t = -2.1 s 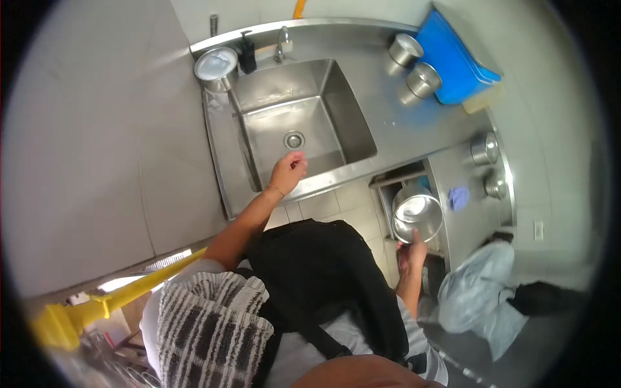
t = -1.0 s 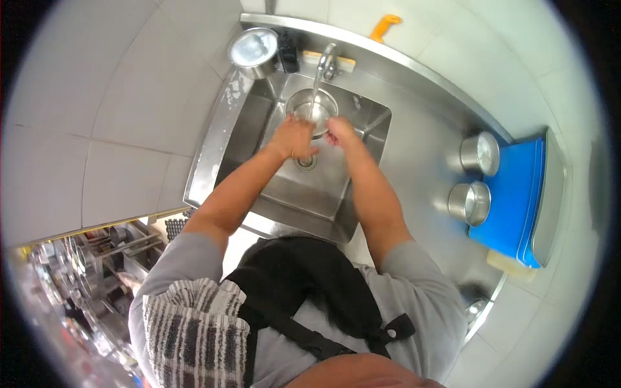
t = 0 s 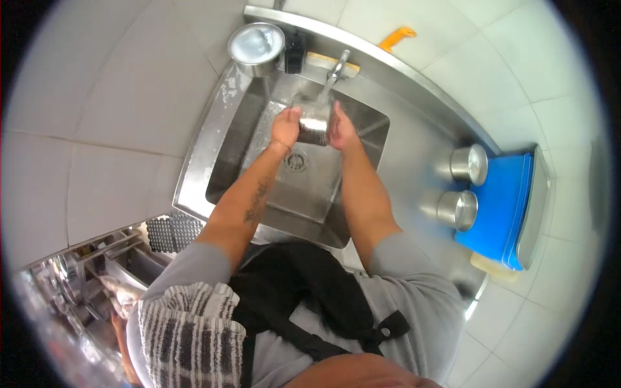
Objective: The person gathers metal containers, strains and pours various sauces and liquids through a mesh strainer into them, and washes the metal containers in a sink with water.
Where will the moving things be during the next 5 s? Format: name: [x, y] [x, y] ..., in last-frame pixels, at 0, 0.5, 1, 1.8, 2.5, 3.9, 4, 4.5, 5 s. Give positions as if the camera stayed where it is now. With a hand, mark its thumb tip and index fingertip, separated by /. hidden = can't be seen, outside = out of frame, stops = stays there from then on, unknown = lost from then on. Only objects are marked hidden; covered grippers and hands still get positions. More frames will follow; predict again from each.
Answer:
steel container: [312, 120] [314, 129] [308, 138] [305, 132] [261, 116] [172, 224] [160, 243] [100, 366] hidden
left hand: [297, 109]/[301, 112] [319, 126]/[313, 126] [301, 113]/[303, 105] [299, 145]/[298, 140] [239, 133]/[251, 106] [164, 244]/[138, 241] [159, 261]/[129, 263] [118, 375]/[110, 386] unknown
right hand: [334, 104]/[321, 106] [314, 98]/[310, 105] [317, 119]/[313, 113] [329, 134]/[333, 129] [337, 96]/[344, 88] outside [488, 387]/[491, 383] [260, 250]/[246, 225] [243, 240]/[231, 218]

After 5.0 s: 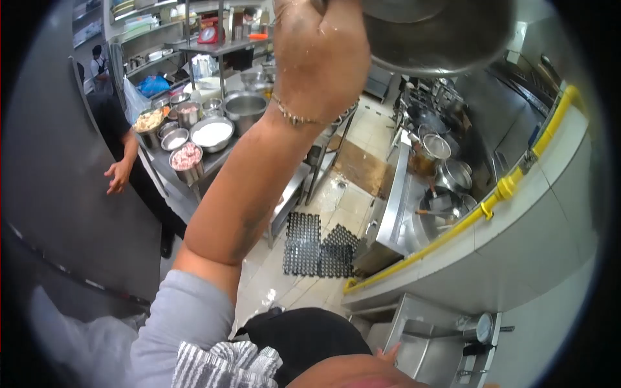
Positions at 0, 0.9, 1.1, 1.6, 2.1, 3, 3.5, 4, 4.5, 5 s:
steel container: [427, 24] [374, 11] [366, 73] [342, 157] [314, 127] [292, 109] [297, 123] [316, 129] [325, 131] [328, 124]
steel sauce container: hidden hidden hidden [333, 119] [333, 119] [330, 118] [328, 120] [349, 107] [376, 130] [383, 145]
left hand: outside outside [348, 56]/[337, 37] [339, 152]/[336, 133] [320, 123]/[308, 110] [297, 107]/[287, 96] [301, 119]/[291, 110] [317, 119]/[315, 122] [323, 124]/[324, 126] [329, 112]/[323, 116]
right hand: [379, 347]/[402, 340] [382, 334]/[402, 325] [382, 292]/[393, 281] [438, 142]/[434, 146] [390, 93]/[387, 91] [339, 118]/[340, 122] [336, 122]/[336, 122] [358, 110]/[357, 111] [385, 136]/[384, 136] [390, 151]/[390, 151]

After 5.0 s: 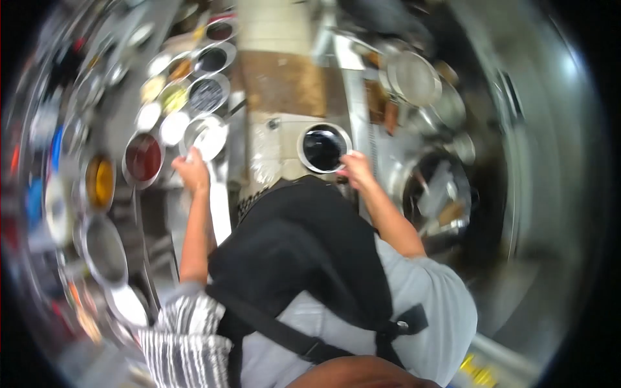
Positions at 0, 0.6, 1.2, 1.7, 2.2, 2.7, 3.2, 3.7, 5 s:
steel sauce container: [324, 147] [329, 142] [337, 148] [349, 143] [330, 138] [302, 127] [250, 117] [235, 114] [224, 115]
mesh strainer with wire handle: [414, 79] [416, 78] [478, 71] [488, 76] [420, 19] [198, 107] [185, 132] [188, 132] [182, 130]
left hand: [192, 148]/[187, 159] [416, 146]/[409, 152] [443, 103]/[448, 96] [471, 66]/[476, 65] [357, 92]/[355, 95] [201, 234]/[208, 240] [198, 243]/[205, 246] stops
right hand: [341, 157]/[342, 156] [344, 153]/[345, 146] [352, 155]/[356, 163] [363, 151]/[365, 159] [345, 148]/[344, 150] [325, 130]/[324, 129] [276, 111]/[275, 112] [259, 104]/[259, 107] [243, 100]/[245, 103]

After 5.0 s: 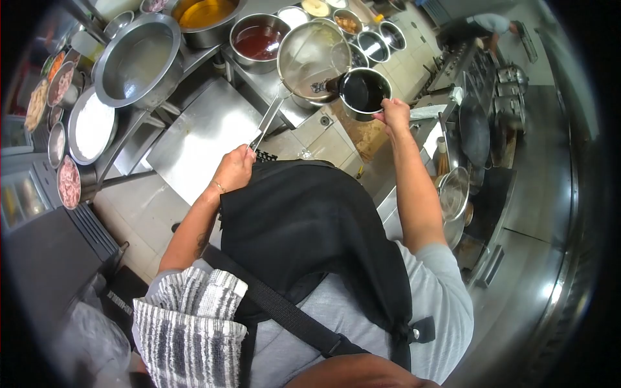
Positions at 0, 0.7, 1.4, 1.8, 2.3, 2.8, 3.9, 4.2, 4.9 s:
steel sauce container: [366, 94] [367, 90] [368, 87] [368, 84] [368, 81] [371, 78] [367, 68] [368, 66] [367, 62]
right hand: [382, 101]/[383, 104] [385, 97]/[387, 102] [387, 90]/[388, 97] [387, 87]/[388, 94] [388, 84]/[388, 91] [391, 82]/[392, 90] [386, 75]/[392, 78] [386, 74]/[391, 75] [381, 72]/[386, 72]

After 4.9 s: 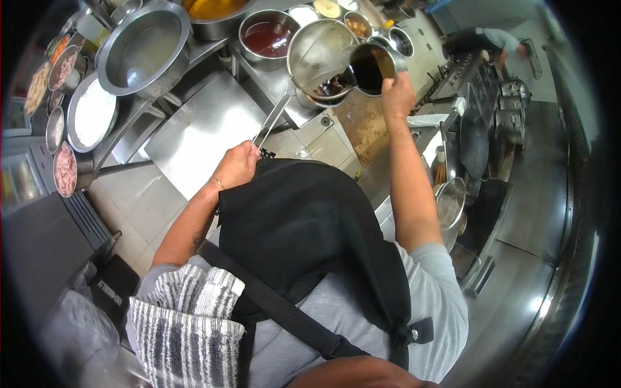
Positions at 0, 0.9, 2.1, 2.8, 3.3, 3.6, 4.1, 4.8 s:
steel sauce container: [376, 68] [373, 64] [370, 60] [369, 63] [398, 101] [389, 117] [380, 115] [387, 114]
mesh strainer with wire handle: [324, 58] [323, 59] [327, 58] [328, 57] [332, 59] [335, 55] [342, 40] [422, 87]
left hand: [256, 148]/[254, 155] [254, 148]/[252, 155] [258, 149]/[254, 156] [257, 149]/[253, 155] [256, 147]/[253, 153] [257, 144]/[252, 149] [256, 134]/[252, 142] [321, 134]/[309, 144]
right hand: [389, 79]/[394, 80] [386, 79]/[391, 77] [384, 84]/[389, 87] [384, 83]/[387, 83] [405, 119]/[404, 129] [395, 135]/[393, 141] [389, 131]/[389, 136] [397, 127]/[395, 130]

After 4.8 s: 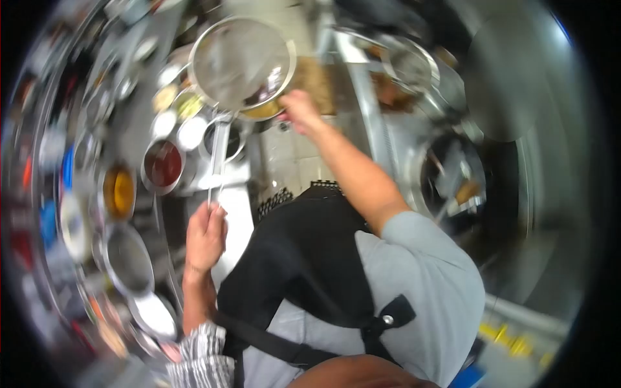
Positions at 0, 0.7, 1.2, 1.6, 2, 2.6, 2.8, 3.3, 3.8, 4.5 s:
steel sauce container: [262, 105] [461, 174] [462, 200] [462, 212] [461, 213] [461, 210] [458, 206] [466, 196] [472, 88] [447, 84]
mesh strainer with wire handle: [242, 64] [457, 62] [446, 84] [466, 95] [478, 94] [487, 117] [474, 117] [410, 63] stops
left hand: [219, 207]/[224, 219] [428, 94]/[421, 89] [443, 109]/[445, 112] [449, 106]/[452, 98] [462, 102]/[469, 94] [464, 109]/[468, 106] [452, 108]/[456, 105] [383, 76]/[384, 85] [319, 90]/[317, 98] [260, 162]/[256, 167]
right hand: [280, 99]/[282, 102] [464, 193]/[464, 200] [464, 218]/[464, 217] [462, 230]/[463, 233] [460, 232]/[459, 236] [461, 228]/[461, 232] [459, 225]/[459, 229] [466, 217]/[466, 221] [477, 94]/[478, 97] [456, 93]/[464, 91]

